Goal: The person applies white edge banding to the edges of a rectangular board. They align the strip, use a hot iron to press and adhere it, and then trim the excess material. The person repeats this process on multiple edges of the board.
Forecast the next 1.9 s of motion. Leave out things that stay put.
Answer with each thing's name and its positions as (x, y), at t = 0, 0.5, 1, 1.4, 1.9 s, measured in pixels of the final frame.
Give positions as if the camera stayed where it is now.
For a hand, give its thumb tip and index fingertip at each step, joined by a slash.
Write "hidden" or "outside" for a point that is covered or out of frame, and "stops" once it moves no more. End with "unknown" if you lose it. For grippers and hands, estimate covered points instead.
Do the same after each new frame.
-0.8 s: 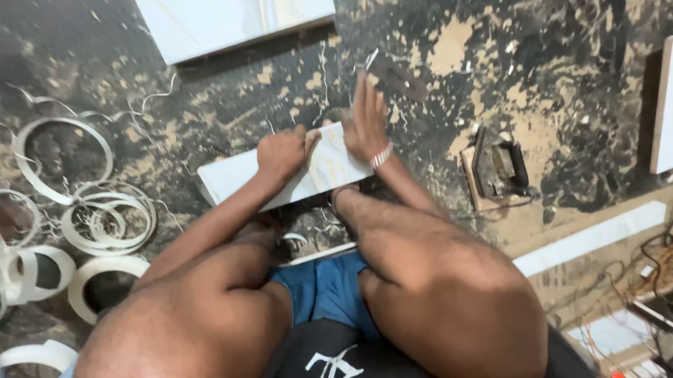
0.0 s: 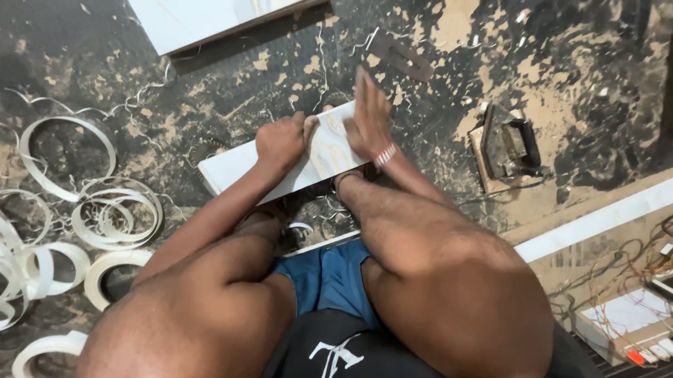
right hand: (346, 109)/(366, 69) (341, 104)/(361, 60) (343, 115)/(365, 68) (355, 148)/(369, 105) (358, 154)/(373, 118)

